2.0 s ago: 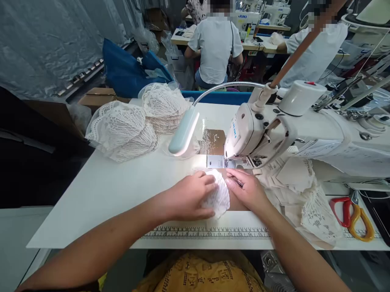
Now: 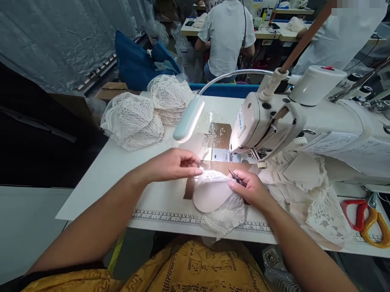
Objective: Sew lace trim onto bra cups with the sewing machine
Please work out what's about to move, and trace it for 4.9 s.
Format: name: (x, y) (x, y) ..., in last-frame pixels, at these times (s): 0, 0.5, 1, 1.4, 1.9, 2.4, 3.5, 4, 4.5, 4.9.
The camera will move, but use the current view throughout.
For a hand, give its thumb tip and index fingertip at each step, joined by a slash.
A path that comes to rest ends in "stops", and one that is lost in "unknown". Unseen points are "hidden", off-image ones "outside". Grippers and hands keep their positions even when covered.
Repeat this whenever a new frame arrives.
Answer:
lace-covered bra cup: (218, 200) (209, 207) (216, 202) (240, 205) (243, 209) (243, 209) (243, 209) (245, 207) (243, 212) (241, 202)
lace-covered bra cup: (191, 145) (191, 145) (190, 156) (191, 179) (193, 187) (196, 187) (201, 192) (201, 190) (198, 185) (194, 199)
small dark thread snips: (237, 178) (236, 186) (219, 203) (233, 175) (226, 174) (225, 173) (220, 171) (232, 168) (258, 191) (263, 188)
left hand: (202, 174)/(203, 169) (211, 180)/(207, 182) (202, 150)/(201, 142) (203, 159)/(201, 164) (193, 170)/(200, 161) (206, 169)/(209, 161) (216, 173)/(216, 176) (215, 170)/(215, 176) (207, 164)/(210, 168) (190, 190)/(196, 185)
right hand: (229, 182)/(230, 185) (230, 193)/(232, 195) (230, 200)/(223, 205) (222, 180)/(220, 171) (217, 177)/(220, 185) (213, 177)/(213, 170) (219, 174)/(217, 171) (225, 168)/(224, 169) (250, 192)/(251, 179) (248, 188)/(248, 176)

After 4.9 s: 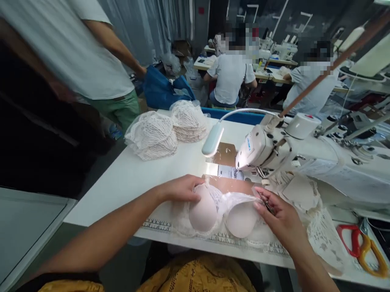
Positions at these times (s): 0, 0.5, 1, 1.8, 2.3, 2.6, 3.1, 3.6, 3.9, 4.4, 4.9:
lace-covered bra cup: (245, 219) (187, 115) stops
lace-covered bra cup: (202, 211) (147, 133) (153, 136) (150, 128) stops
lace-covered bra cup: (323, 237) (323, 237) (323, 237) (323, 237) (331, 228) (325, 240) (221, 228) (181, 219) (146, 194) stops
lace-covered bra cup: (300, 191) (300, 191) (300, 191) (300, 191) (300, 191) (300, 191) (315, 192) (239, 226) (197, 212) (201, 211) (221, 245)
small dark thread snips: (267, 203) (192, 145) (191, 133) (301, 253) (375, 287) (373, 242) (343, 208) (276, 221) (219, 191) (236, 201) (267, 218)
left hand: (202, 200)/(207, 196) (123, 133)/(124, 139) (167, 141)/(164, 121) (292, 203)/(315, 193) (314, 232)/(318, 233) (332, 257)/(346, 266) (236, 198)/(225, 203) (182, 211)/(181, 206) (157, 195)/(163, 187) (200, 199)/(198, 208) (223, 202)/(228, 214)
right hand: (254, 202)/(252, 191) (190, 144)/(186, 145) (192, 133)/(187, 125) (290, 248)/(283, 238) (342, 264)/(344, 255) (344, 230)/(342, 219) (341, 232)/(332, 220) (264, 222)/(266, 218) (209, 194)/(211, 195) (232, 204)/(230, 192) (236, 225)/(218, 214)

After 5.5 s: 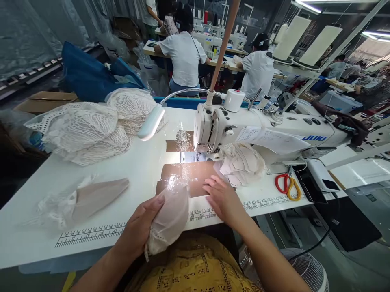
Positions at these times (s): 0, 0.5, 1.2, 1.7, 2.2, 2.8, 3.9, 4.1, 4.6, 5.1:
lace-covered bra cup: (169, 216) (181, 221) (171, 243) (187, 234) (181, 214) (177, 195) (170, 213) (171, 215) (177, 211) (159, 169)
left hand: (168, 196)/(174, 208) (176, 199)/(180, 215) (171, 236)/(179, 227) (170, 260)/(180, 197) (174, 230)/(184, 221) (178, 207)/(189, 191) (175, 212)/(177, 205) (178, 205)/(179, 207) (184, 201)/(185, 203) (153, 158)/(150, 165)
right hand: (206, 200)/(199, 192) (201, 209)/(190, 199) (190, 239)/(184, 241) (184, 228)/(189, 229) (196, 198)/(199, 197) (187, 197)/(196, 205) (181, 203)/(184, 208) (182, 202)/(185, 207) (187, 197)/(192, 202) (206, 176)/(204, 177)

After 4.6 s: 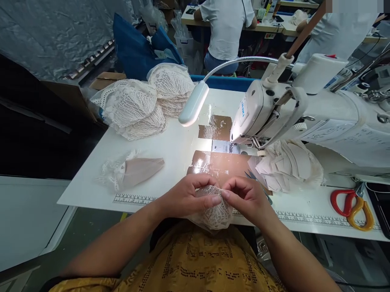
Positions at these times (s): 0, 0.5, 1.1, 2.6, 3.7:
lace-covered bra cup: (135, 172) (135, 172) (135, 172) (135, 172) (167, 183)
lace-covered bra cup: (211, 208) (194, 156) (216, 148) (215, 144) (140, 167)
left hand: (219, 197)/(219, 198) (189, 143)/(186, 150) (232, 168)/(225, 173) (225, 151)/(227, 148) (157, 185)/(157, 190)
right hand: (221, 192)/(225, 199) (244, 174)/(240, 173) (239, 167)/(231, 168) (243, 164)/(229, 154) (190, 200)/(187, 177)

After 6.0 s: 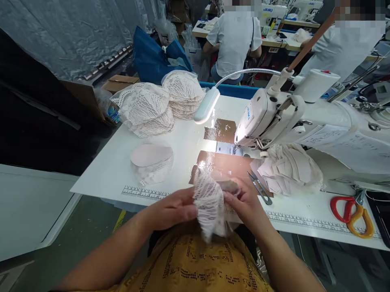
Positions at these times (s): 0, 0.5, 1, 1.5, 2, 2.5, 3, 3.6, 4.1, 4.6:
lace-covered bra cup: (213, 203) (220, 217) (226, 208) (220, 202) (221, 186) (218, 205) (216, 202) (223, 199) (194, 133) (218, 148)
left hand: (196, 207)/(207, 209) (208, 199)/(214, 166) (214, 196)/(212, 208) (216, 180)/(206, 192) (195, 166)/(209, 171) (202, 206)/(208, 176) (221, 193)/(219, 194) (230, 185)/(227, 192) (200, 139)/(197, 146) (238, 165)/(232, 171)
right hand: (225, 194)/(225, 194) (221, 215)/(214, 207) (230, 192)/(228, 174) (221, 196)/(220, 185) (234, 181)/(236, 189) (218, 203)/(222, 204) (225, 188)/(230, 196) (232, 183)/(234, 186) (254, 168)/(250, 167) (241, 169)/(234, 171)

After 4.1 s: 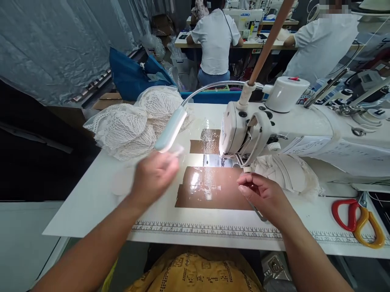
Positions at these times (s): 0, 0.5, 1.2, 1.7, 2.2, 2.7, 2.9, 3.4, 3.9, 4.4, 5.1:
lace-covered bra cup: (171, 156) (204, 164) (205, 164) (205, 162) (207, 185) (210, 201) (211, 199) (209, 189) (207, 182) (204, 180) (203, 177)
left hand: (179, 161)/(176, 169) (226, 182)/(221, 188) (220, 172)/(226, 170) (217, 168)/(221, 164) (205, 199)/(218, 203) (216, 181)/(223, 175) (215, 179)/(222, 171) (212, 172)/(222, 169) (213, 180)/(210, 184) (211, 188)/(220, 188) (215, 189)/(224, 187)
right hand: (241, 186)/(237, 185) (232, 184)/(224, 186) (233, 179)/(219, 168) (235, 180)/(222, 170) (233, 181)/(220, 177) (232, 181)/(224, 178) (233, 180)/(226, 180) (233, 180)/(226, 180) (239, 179)/(229, 177) (240, 198)/(227, 195) (242, 197)/(226, 189)

